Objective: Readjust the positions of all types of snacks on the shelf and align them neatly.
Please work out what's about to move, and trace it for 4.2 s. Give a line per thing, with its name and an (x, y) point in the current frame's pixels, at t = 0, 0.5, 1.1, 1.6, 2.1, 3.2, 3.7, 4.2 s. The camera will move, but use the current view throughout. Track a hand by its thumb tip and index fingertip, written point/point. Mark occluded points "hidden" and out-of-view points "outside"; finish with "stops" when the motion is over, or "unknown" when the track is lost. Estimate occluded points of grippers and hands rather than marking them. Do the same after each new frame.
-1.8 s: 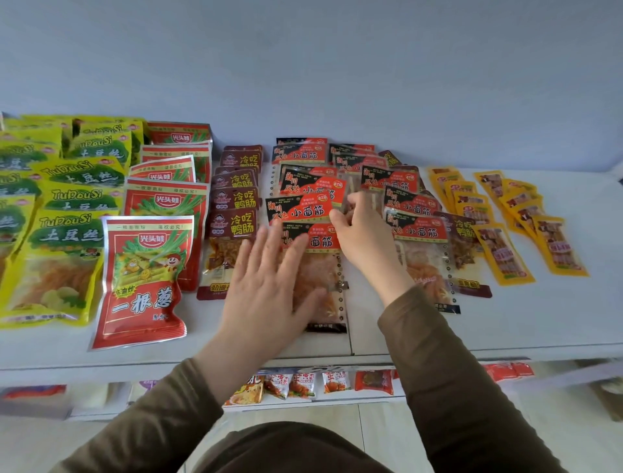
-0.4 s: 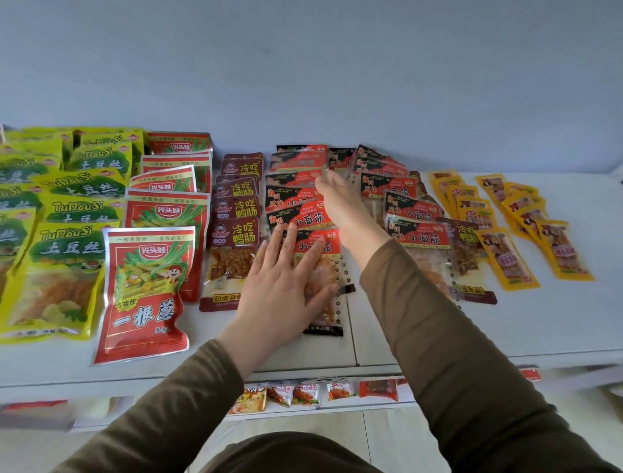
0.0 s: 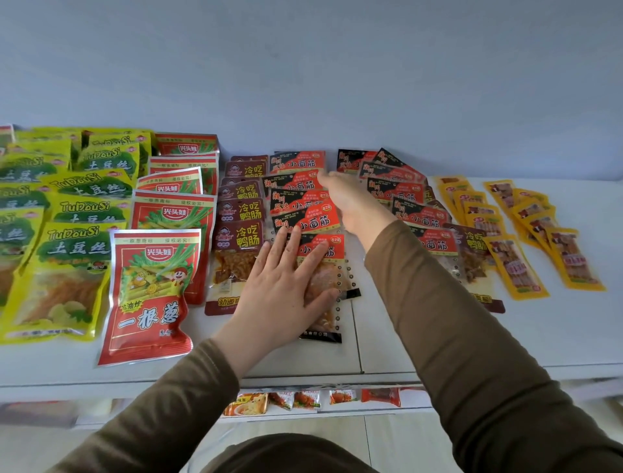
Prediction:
stack of red and black gluten snack packets: (414, 216) (414, 216) (414, 216) (414, 216) (416, 234) (410, 227) (394, 227) (395, 226)
stack of maroon duck intestine snack packets: (475, 250) (475, 250) (475, 250) (475, 250) hidden (528, 257) (542, 252) (601, 238)
left hand: (337, 285)/(325, 235) (297, 221)/(264, 190) (325, 306)/(307, 255) (338, 323)/(326, 267) (386, 312)/(372, 250) (442, 268)/(416, 224) (425, 260)/(412, 219) (443, 262)/(403, 220)
right hand: (315, 172)/(320, 178) (331, 183)/(342, 176) (342, 213)/(344, 198) (332, 231)/(336, 213) (450, 203)/(447, 189) (448, 176)/(429, 178) (435, 178)/(414, 186) (455, 170)/(429, 177)

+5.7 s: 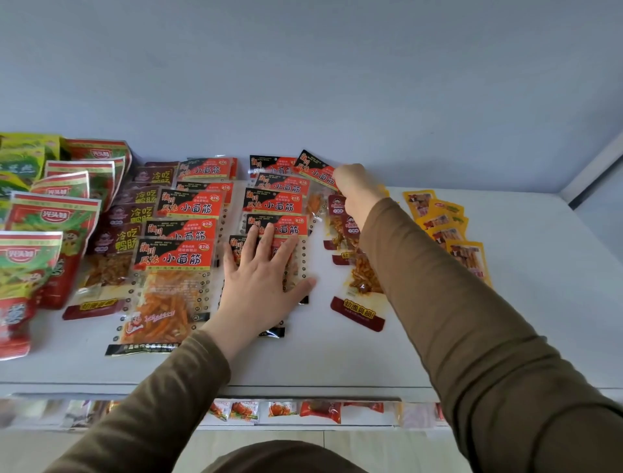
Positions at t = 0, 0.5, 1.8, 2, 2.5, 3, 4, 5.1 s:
stack of red and black gluten snack packets: (273, 232) (270, 230) (261, 242) (261, 243) (255, 241) (260, 241) (258, 240) (268, 237)
stack of maroon duck intestine snack packets: (350, 249) (350, 249) (350, 249) (350, 249) (350, 249) (350, 249) (350, 249) (391, 248)
stack of small yellow snack packets: (394, 237) (394, 237) (394, 237) (394, 237) (394, 237) (394, 237) (394, 237) (412, 250)
stack of small yellow snack packets: (448, 232) (448, 232) (448, 232) (448, 232) (448, 232) (448, 232) (448, 232) (465, 240)
left hand: (315, 273)/(293, 228) (317, 274)/(298, 229) (278, 307)/(257, 267) (289, 306)/(267, 264) (285, 304)/(267, 257) (299, 290)/(283, 245) (299, 289)/(282, 245) (376, 240)/(365, 216)
right hand: (342, 175)/(332, 179) (298, 159)/(290, 156) (295, 225)/(295, 211) (288, 227)/(281, 211) (294, 224)/(289, 212) (299, 181)/(297, 176) (295, 168)/(296, 161) (396, 225)/(387, 206)

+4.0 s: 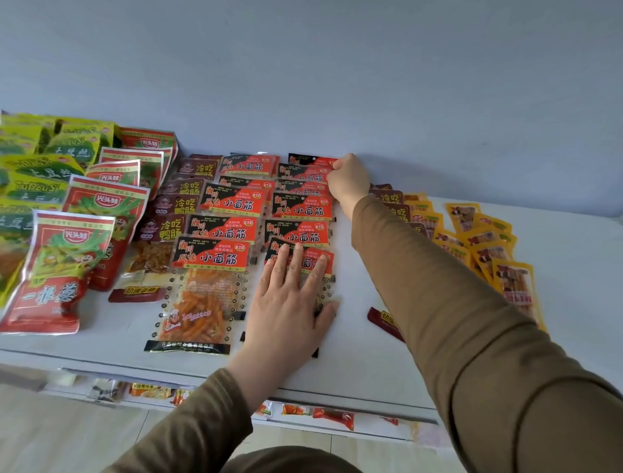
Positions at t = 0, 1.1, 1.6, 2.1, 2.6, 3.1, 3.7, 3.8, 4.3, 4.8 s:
stack of red and black gluten snack packets: (298, 242) (328, 246) stops
stack of maroon duck intestine snack packets: (393, 215) (385, 249) (394, 253) (372, 249) (370, 251) (373, 247) (377, 248) (378, 249) (373, 248) (371, 250)
stack of small yellow snack packets: (438, 236) (469, 270) (496, 268) stops
stack of small yellow snack packets: (494, 257) (554, 272) (578, 257) stops
left hand: (337, 295)/(322, 249) (417, 252)/(405, 226) (424, 279)/(417, 243) (421, 281)/(402, 250) (421, 283)/(404, 248) (423, 276)/(404, 244) (404, 262)/(376, 216) (393, 229)/(361, 185) (376, 200)/(347, 177) (375, 199)/(359, 182)
right hand: (336, 171)/(337, 164) (438, 239)/(429, 218) (421, 206)/(413, 192) (368, 175)/(391, 176) (362, 184)/(363, 185) (378, 181)/(379, 180) (380, 180)/(383, 168) (383, 181)/(385, 167) (391, 171)/(393, 161) (385, 188)/(382, 185)

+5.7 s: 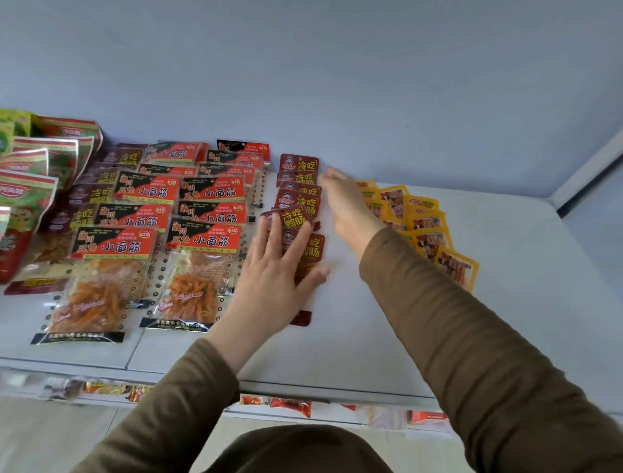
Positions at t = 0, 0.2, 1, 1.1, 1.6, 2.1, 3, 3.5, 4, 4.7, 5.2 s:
stack of maroon duck intestine snack packets: (296, 230) (294, 232) (294, 233) (293, 234) (291, 236) (289, 235) (284, 236) (282, 238) (291, 235) stops
stack of small yellow snack packets: (382, 215) (382, 215) (382, 215) (382, 215) (382, 215) (382, 215) (382, 215) (382, 215) (392, 247) (356, 247) (347, 243)
stack of small yellow snack packets: (428, 234) (428, 234) (428, 234) (428, 234) (428, 234) (428, 234) (428, 234) (428, 234) (454, 259) (473, 246) (460, 218)
left hand: (327, 263)/(303, 216) (283, 250)/(248, 211) (285, 241)/(266, 208) (275, 236)/(260, 197) (281, 254)/(284, 215) (292, 241)/(272, 198) (291, 227)/(290, 189) (298, 274)/(280, 232) (403, 253)/(387, 213) (379, 237)/(370, 204) (388, 271)/(372, 229)
right hand: (320, 179)/(312, 176) (336, 205)/(344, 191) (321, 220)/(332, 203) (332, 224)/(341, 209) (318, 243)/(322, 221) (328, 210)/(335, 193) (328, 170)/(315, 169) (305, 224)/(310, 208) (429, 203)/(411, 194) (409, 203)/(405, 189) (348, 179)/(357, 175)

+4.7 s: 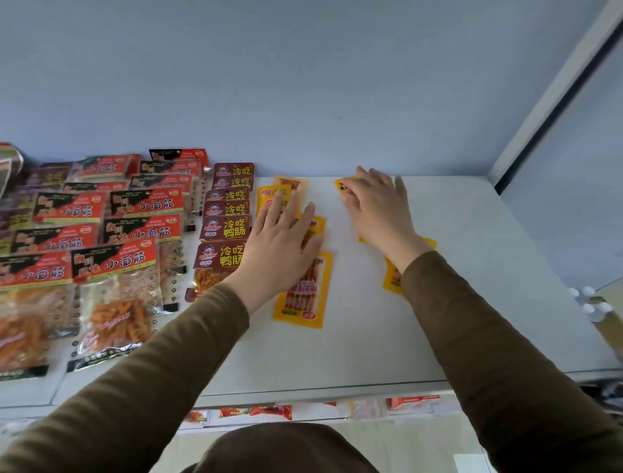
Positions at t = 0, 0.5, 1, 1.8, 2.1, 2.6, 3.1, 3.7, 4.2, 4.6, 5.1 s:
stack of small yellow snack packets: (297, 244) (293, 241) (292, 239) (291, 230) (290, 235) (289, 241) (284, 241) (281, 239) (283, 237) (284, 239) (280, 241)
stack of small yellow snack packets: (382, 229) (362, 203) stops
left hand: (318, 231)/(309, 199) (328, 263)/(313, 223) (330, 263)/(313, 222) (328, 249)/(309, 210) (319, 245)/(301, 208) (278, 230)/(261, 206) (299, 275)/(278, 229) (294, 272)/(280, 228) (316, 272)/(301, 228) (316, 272)/(301, 230) (308, 276)/(297, 231)
right hand: (348, 193)/(345, 180) (290, 176)/(300, 171) (275, 173)/(274, 171) (284, 172)/(285, 162) (283, 169)/(289, 163) (309, 215)/(318, 199) (303, 215)/(307, 202) (311, 181)/(299, 172) (273, 171)/(271, 167) (271, 177)/(273, 178) (263, 175)/(263, 180)

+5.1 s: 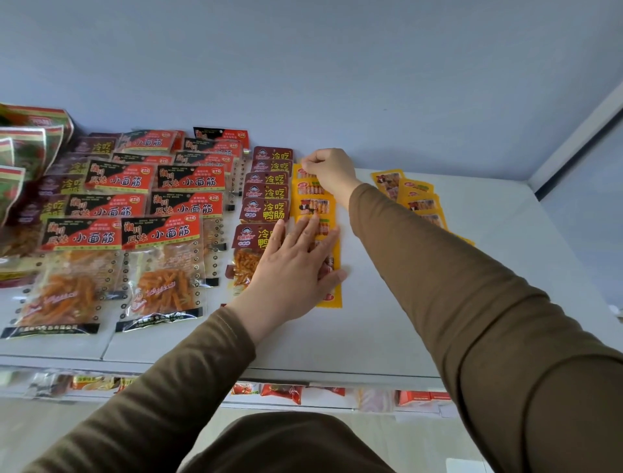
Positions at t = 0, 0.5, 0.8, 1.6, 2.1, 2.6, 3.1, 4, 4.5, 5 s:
stack of small yellow snack packets: (315, 229) (312, 229) (310, 231) (332, 225) stops
stack of small yellow snack packets: (422, 209) (422, 209) (422, 209) (432, 237) (426, 240) (386, 233) (386, 237) (383, 236) (377, 236) (382, 238)
left hand: (347, 265)/(337, 220) (337, 272)/(335, 227) (331, 273)/(329, 230) (462, 257)/(435, 223) (463, 271)/(439, 232) (410, 250)/(384, 205) (385, 263)/(355, 228) (381, 253)/(349, 222) (381, 237)/(343, 217) (388, 298)/(350, 269)
right hand: (303, 162)/(302, 167) (339, 174)/(338, 173) (332, 177)/(334, 173) (408, 181)/(408, 163) (393, 184)/(379, 181) (370, 166)/(358, 163) (385, 270)/(396, 239) (396, 249)/(403, 216) (401, 232)/(404, 205) (400, 271)/(402, 233)

